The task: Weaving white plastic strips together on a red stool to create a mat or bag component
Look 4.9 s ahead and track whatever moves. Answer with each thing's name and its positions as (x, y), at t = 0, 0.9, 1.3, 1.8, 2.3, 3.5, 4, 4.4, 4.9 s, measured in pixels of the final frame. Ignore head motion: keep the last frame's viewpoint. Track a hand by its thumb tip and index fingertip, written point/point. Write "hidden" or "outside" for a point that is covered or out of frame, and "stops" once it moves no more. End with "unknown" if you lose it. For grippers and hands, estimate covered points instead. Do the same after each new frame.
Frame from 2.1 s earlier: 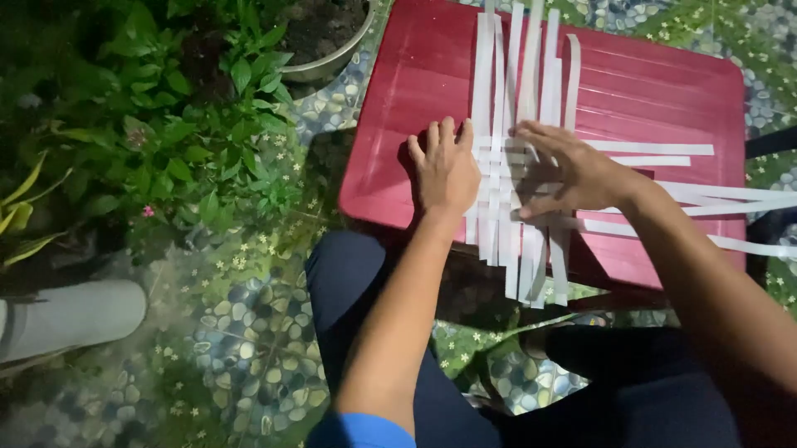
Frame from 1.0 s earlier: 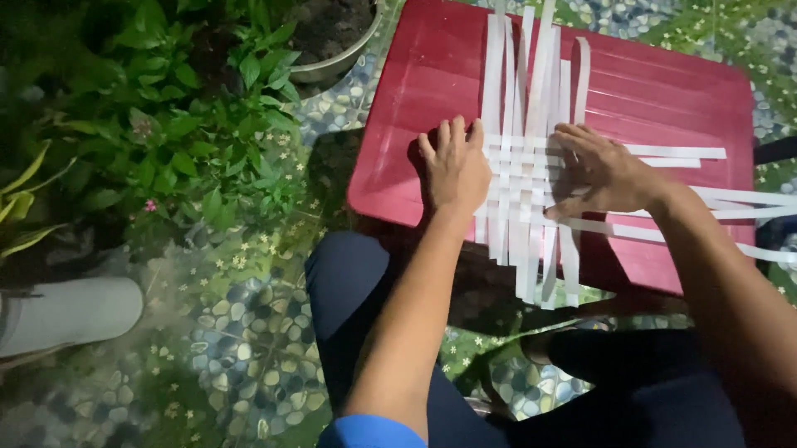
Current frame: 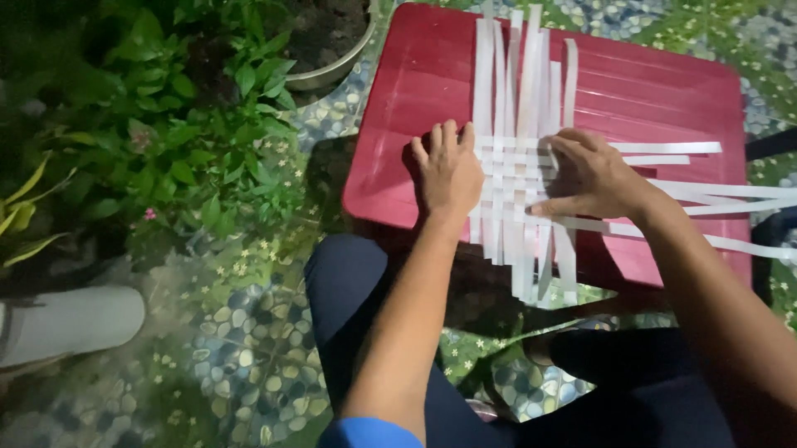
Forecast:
left hand: (465, 155)/(468, 131) (464, 154)/(466, 143) (461, 154)/(472, 139) (462, 155)/(469, 140) (464, 154)/(468, 141) (469, 147)/(473, 143) (470, 145)/(473, 121) (479, 155)/(491, 139) (630, 134)/(663, 80)
right hand: (538, 214)/(548, 147) (544, 162)/(553, 145) (547, 162)/(554, 148) (545, 162)/(554, 148) (546, 164)/(555, 149) (550, 160)/(555, 142) (676, 171)/(695, 146) (588, 152)/(595, 132) (564, 159)/(569, 136)

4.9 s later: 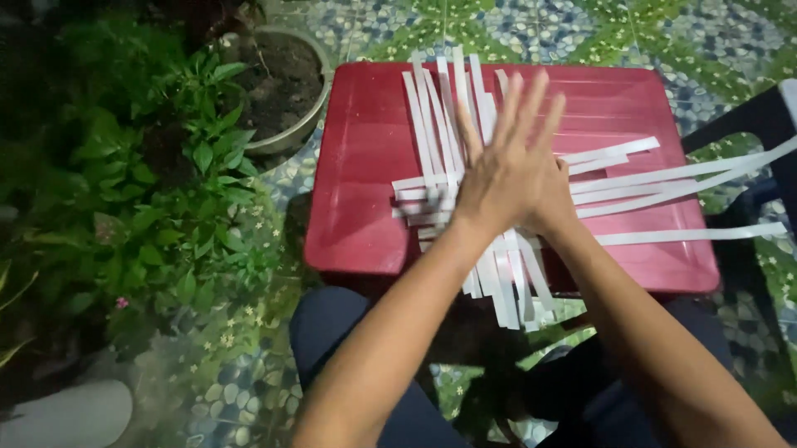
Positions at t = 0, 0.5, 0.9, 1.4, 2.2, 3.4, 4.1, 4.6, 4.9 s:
left hand: (550, 147)/(562, 96) (492, 196)/(488, 161) (486, 191)/(489, 161) (484, 188)/(491, 161) (485, 188)/(492, 161) (484, 190)/(493, 162) (492, 198)/(493, 162) (502, 235)/(484, 177) (501, 231)/(492, 178)
right hand: (506, 177)/(506, 155) (511, 181)/(505, 165) (509, 187)/(505, 164) (505, 240)/(491, 185) (501, 247)/(493, 183) (504, 254)/(494, 189) (498, 251)/(496, 182) (498, 242)/(497, 182) (501, 243)/(495, 176)

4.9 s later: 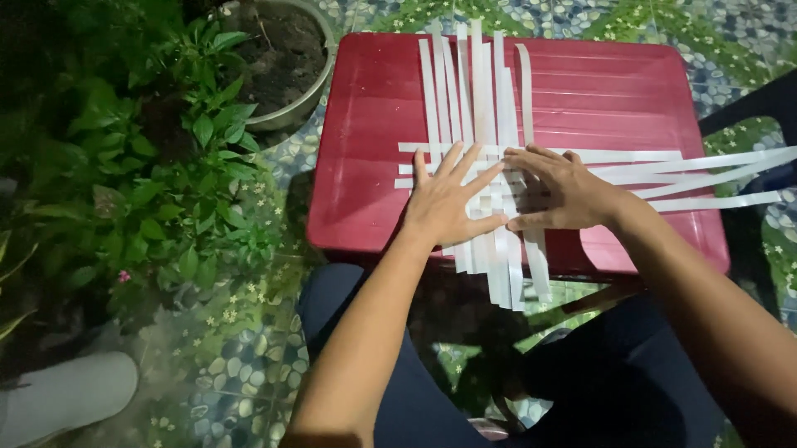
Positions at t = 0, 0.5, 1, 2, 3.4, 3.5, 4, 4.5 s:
left hand: (510, 220)/(502, 165) (509, 228)/(504, 168) (509, 227)/(505, 170) (512, 223)/(506, 166) (515, 224)/(460, 134) (517, 224)/(459, 135) (514, 222)/(485, 145) (515, 223)/(468, 145)
right hand: (510, 233)/(505, 162) (520, 244)/(513, 157) (525, 248)/(515, 151) (551, 232)/(525, 143) (540, 234)/(530, 141) (541, 235)/(531, 145) (542, 234)/(520, 141) (540, 233)/(521, 151)

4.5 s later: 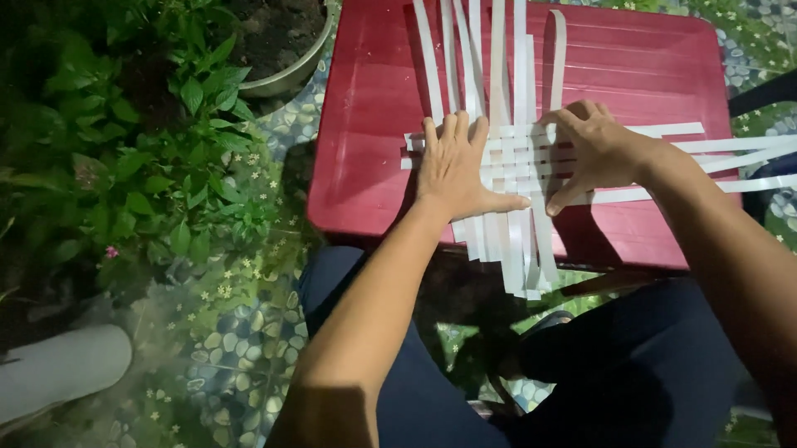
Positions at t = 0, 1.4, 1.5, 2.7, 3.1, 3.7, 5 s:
left hand: (529, 205)/(483, 118) (530, 204)/(482, 122) (528, 204)/(482, 121) (528, 203)/(481, 119) (528, 203)/(481, 119) (528, 198)/(482, 119) (470, 246)/(458, 125)
right hand: (554, 215)/(539, 126) (555, 215)/(539, 128) (551, 215)/(537, 126) (552, 215)/(533, 110) (553, 214)/(532, 110) (551, 211)/(531, 109) (494, 240)/(485, 130)

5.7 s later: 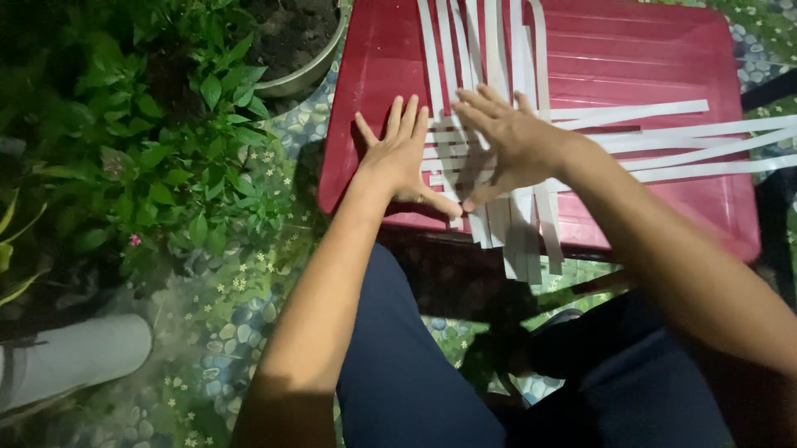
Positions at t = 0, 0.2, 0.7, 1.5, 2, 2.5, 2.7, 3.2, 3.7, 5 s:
left hand: (460, 221)/(426, 111) (446, 159)/(423, 116) (421, 157)/(430, 121) stops
right hand: (465, 218)/(449, 105) (453, 215)/(442, 103) (438, 221)/(436, 116) (443, 216)/(428, 116) (484, 206)/(453, 125) (484, 211)/(449, 119) (483, 211)/(447, 120) (521, 208)/(489, 114) (530, 202)/(491, 106) (534, 203)/(495, 114)

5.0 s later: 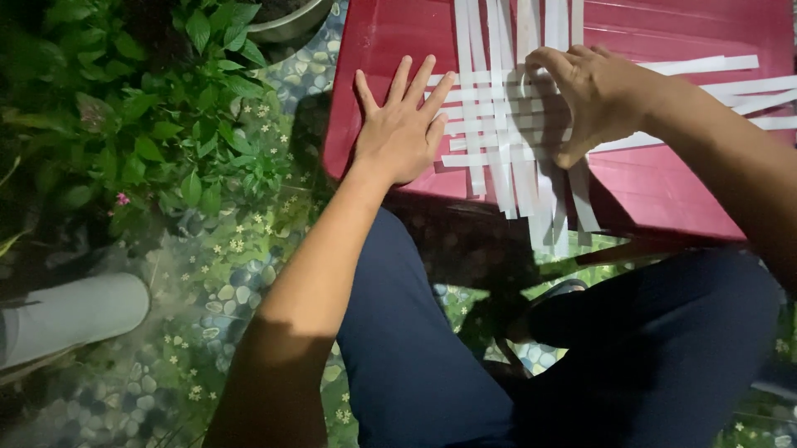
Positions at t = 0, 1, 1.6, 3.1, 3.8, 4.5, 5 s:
left hand: (443, 117)/(451, 75) (462, 129)/(449, 70) (493, 167)/(457, 67) (487, 178)/(461, 43) (459, 195)/(450, 56) (471, 196)/(454, 51) (474, 196)/(456, 51)
right hand: (565, 172)/(531, 68) (562, 171)/(536, 71) (564, 167)/(533, 72) (576, 152)/(557, 57) (601, 161)/(589, 53) (582, 169)/(567, 65) (589, 172)/(569, 67)

